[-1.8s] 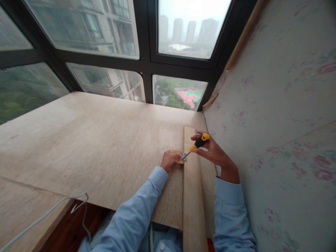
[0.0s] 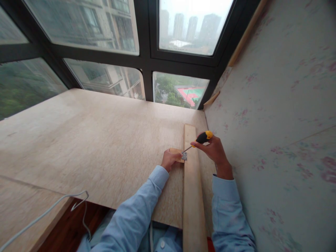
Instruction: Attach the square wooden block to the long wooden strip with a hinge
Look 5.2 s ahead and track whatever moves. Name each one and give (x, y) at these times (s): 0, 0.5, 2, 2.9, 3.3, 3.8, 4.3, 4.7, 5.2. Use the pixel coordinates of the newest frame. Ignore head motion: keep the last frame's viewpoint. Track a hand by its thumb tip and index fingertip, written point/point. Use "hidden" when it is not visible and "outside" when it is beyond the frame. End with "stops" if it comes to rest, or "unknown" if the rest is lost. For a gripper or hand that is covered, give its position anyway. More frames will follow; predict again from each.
right hand: (192, 143)/(198, 141) (192, 143)/(195, 130) (193, 138)/(201, 135) (193, 141)/(200, 138) (193, 143)/(201, 140) (192, 141)/(193, 130) (194, 147)/(197, 141) (193, 144)/(200, 133) (191, 139)/(202, 139)

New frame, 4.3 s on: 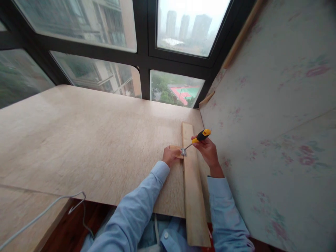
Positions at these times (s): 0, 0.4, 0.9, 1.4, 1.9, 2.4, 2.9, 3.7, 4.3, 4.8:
yellow and black screwdriver: (198, 139) (199, 139) (197, 139) (203, 150) (205, 162) (208, 165) (205, 165) stops
square wooden block with hinge: (176, 152) (177, 152) (177, 152) (176, 151) (176, 151) (187, 149) (191, 153) (187, 152) (176, 151) (176, 151)
left hand: (182, 151)/(180, 149) (182, 151)/(179, 149) (182, 152)/(179, 149) (182, 151)/(179, 148) (177, 150)/(173, 146) (193, 163)/(196, 153) (196, 178)/(200, 172) (178, 160)/(174, 153) (170, 157)/(166, 153) (174, 164)/(171, 153)
right hand: (194, 143)/(196, 137) (194, 140)/(199, 130) (192, 136)/(201, 135) (196, 147)/(201, 148) (202, 159)/(205, 157) (203, 166)/(208, 158) (201, 166)/(198, 157) (195, 158)/(196, 151) (188, 176)/(188, 167) (186, 176)/(188, 165)

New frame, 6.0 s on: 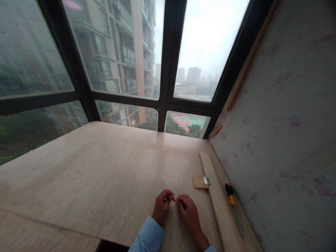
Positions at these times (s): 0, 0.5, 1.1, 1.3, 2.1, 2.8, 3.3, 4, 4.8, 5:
long wooden strip: (218, 200) (218, 200) (218, 200) (218, 200) (218, 200) (218, 200) (223, 208) (193, 213) (159, 210) (159, 209)
square wooden block with hinge: (199, 182) (199, 182) (199, 182) (199, 182) (199, 182) (199, 182) (199, 182) (172, 183) (143, 178) (144, 177)
left hand: (172, 196)/(174, 198) (176, 198)/(175, 195) (178, 201)/(179, 198) (178, 199)/(179, 199) (177, 198)/(177, 196) (177, 199)/(177, 197) (177, 199)/(177, 197) (167, 191)/(165, 186) (152, 184)/(148, 180) (151, 185)/(148, 180)
right hand: (180, 200)/(176, 201) (179, 202)/(176, 202) (178, 202)/(176, 202) (180, 201)/(177, 204) (186, 215)/(181, 211) (211, 191)/(215, 179) (211, 191)/(215, 180) (185, 194)/(191, 180) (153, 187)/(158, 177) (153, 189)/(155, 179)

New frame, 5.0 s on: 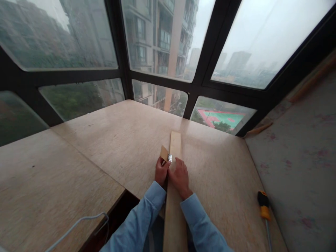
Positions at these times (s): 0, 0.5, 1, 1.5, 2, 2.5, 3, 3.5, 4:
right hand: (171, 167)/(174, 159) (164, 168)/(161, 169) (169, 167)/(163, 168) (171, 163)/(167, 161) (167, 155)/(166, 156) stops

